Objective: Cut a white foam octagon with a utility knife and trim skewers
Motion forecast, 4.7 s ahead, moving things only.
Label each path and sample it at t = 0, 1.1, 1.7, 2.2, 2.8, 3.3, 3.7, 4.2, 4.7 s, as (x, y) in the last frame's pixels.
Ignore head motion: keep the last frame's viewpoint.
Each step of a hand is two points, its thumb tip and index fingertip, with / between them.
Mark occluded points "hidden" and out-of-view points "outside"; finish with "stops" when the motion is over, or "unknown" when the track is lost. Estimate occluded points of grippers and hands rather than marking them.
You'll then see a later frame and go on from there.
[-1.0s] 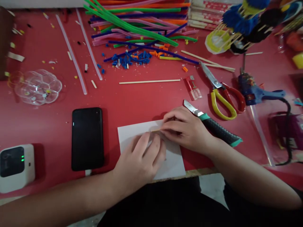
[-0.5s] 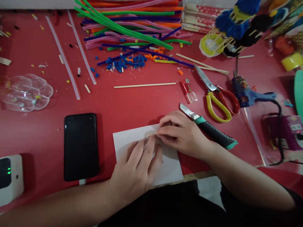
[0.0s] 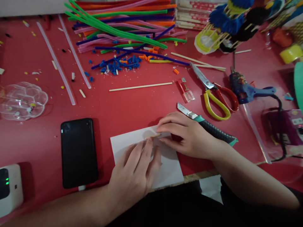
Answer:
green and black utility knife: (207, 126) (207, 126) (207, 126) (206, 126) (189, 131) (185, 129) (183, 130) (183, 132) (185, 130)
right hand: (162, 138)/(156, 134) (162, 134)/(160, 139) (161, 135)/(159, 139) (201, 131)/(199, 121) (195, 134)/(165, 135) (193, 130)/(163, 135) (191, 131)/(162, 134) (192, 133)/(163, 135) (192, 132)/(165, 135)

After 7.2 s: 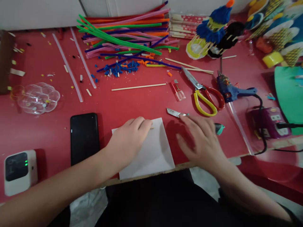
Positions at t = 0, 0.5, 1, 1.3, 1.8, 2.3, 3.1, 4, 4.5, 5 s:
short wooden skewer piece: (150, 129) (141, 123) (149, 127) (150, 126) (147, 128) stops
left hand: (141, 131)/(147, 129) (135, 124)/(141, 124) (143, 129)/(147, 125) (146, 135)/(147, 130) (159, 156)/(156, 143) (161, 157)/(154, 142) (159, 157)/(155, 143) (161, 156)/(155, 142) (160, 156)/(155, 143) (160, 158)/(155, 146)
right hand: (178, 137)/(178, 119) (163, 144)/(154, 129) (156, 131)/(152, 133) (157, 127)/(151, 131) (158, 129)/(153, 131) (159, 130)/(153, 131) (159, 130)/(152, 130) (157, 128)/(154, 129) (155, 129)/(153, 131) (156, 130)/(153, 133)

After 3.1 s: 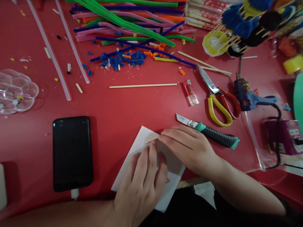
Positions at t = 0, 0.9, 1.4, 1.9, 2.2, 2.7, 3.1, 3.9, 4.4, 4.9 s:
green and black utility knife: (207, 131) (207, 131) (207, 131) (207, 131) (207, 131) (207, 131) (207, 131) (207, 131) (209, 131) (185, 130)
left hand: (165, 173)/(161, 156) (168, 172)/(161, 155) (165, 172)/(160, 156) (166, 174)/(161, 160) (163, 172)/(161, 160) (169, 174)/(160, 156) stops
right hand: (168, 142)/(158, 141) (165, 139)/(161, 139) (163, 141)/(159, 141) (164, 142)/(158, 143) (163, 142)/(159, 143) (173, 135)/(166, 137) (166, 138)/(159, 140) (178, 136)/(172, 130) (209, 138)/(196, 124) (190, 133)/(166, 135)

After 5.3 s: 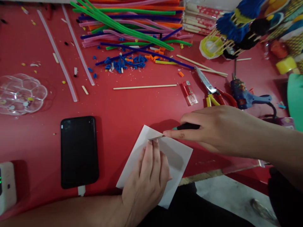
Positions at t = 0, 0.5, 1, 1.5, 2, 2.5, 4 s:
green and black utility knife: (186, 127) (185, 128) (189, 127) (194, 124) (198, 123) (227, 113) (235, 142)
short wooden skewer piece: (156, 139) (156, 139) (156, 139) (156, 139) (156, 139) hidden (184, 88)
left hand: (170, 171)/(163, 153) (171, 173)/(163, 153) (173, 173)/(162, 153) (174, 173)/(161, 153) (173, 173)/(161, 153) (162, 157)/(161, 147) (164, 145)/(161, 120)
right hand: (190, 130)/(169, 134) (192, 129)/(167, 135) (197, 128)/(170, 134) (204, 125)/(177, 132) (204, 127)/(180, 132) (225, 124)/(199, 114) (189, 95)/(190, 96)

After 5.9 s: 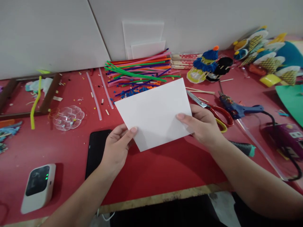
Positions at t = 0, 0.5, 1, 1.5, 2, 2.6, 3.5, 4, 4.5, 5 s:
white foam sheet: (157, 115) (153, 101) (156, 123) (148, 112) (145, 115) (145, 98) (158, 94) (157, 97) (157, 98) (157, 99)
left hand: (136, 128)/(130, 128) (141, 133)/(135, 127) (142, 133)/(135, 127) (135, 129)/(131, 123) (137, 130)/(133, 124) (131, 131)/(128, 126) (115, 119)/(118, 137) (123, 123)/(122, 129) (127, 125)/(123, 129) (117, 121)/(120, 136)
right hand: (176, 115)/(175, 114) (176, 118)/(173, 119) (176, 119)/(174, 123) (169, 127)/(163, 127) (171, 120)/(170, 128) (165, 126)/(167, 120) (182, 108)/(184, 105) (181, 109)/(184, 108) stops

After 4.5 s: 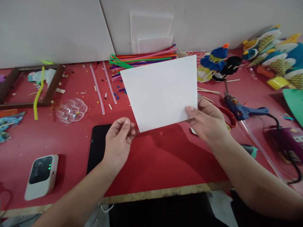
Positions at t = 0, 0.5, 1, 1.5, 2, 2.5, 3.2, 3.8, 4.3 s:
white foam sheet: (162, 94) (162, 95) (158, 99) (159, 113) (160, 127) (155, 139) (156, 148) (156, 138) (156, 144)
green and black utility knife: (225, 143) (225, 143) (225, 143) (225, 143) (225, 143) (225, 143) (227, 147) (187, 152) (184, 137)
left hand: (130, 120)/(126, 124) (120, 115)/(123, 130) (133, 124)/(124, 130) (140, 125)/(132, 123) (145, 129)/(141, 126) (146, 131)/(135, 120) (165, 180)/(159, 153) (145, 165)/(152, 146) (171, 158)/(162, 131)
right hand: (186, 107)/(189, 105) (186, 107)/(189, 104) (175, 121)/(180, 102) (184, 108)/(183, 102) (183, 112)/(180, 113) (202, 101)/(199, 102) (219, 152)/(209, 138) (185, 154)/(174, 142) (180, 139)/(167, 122)

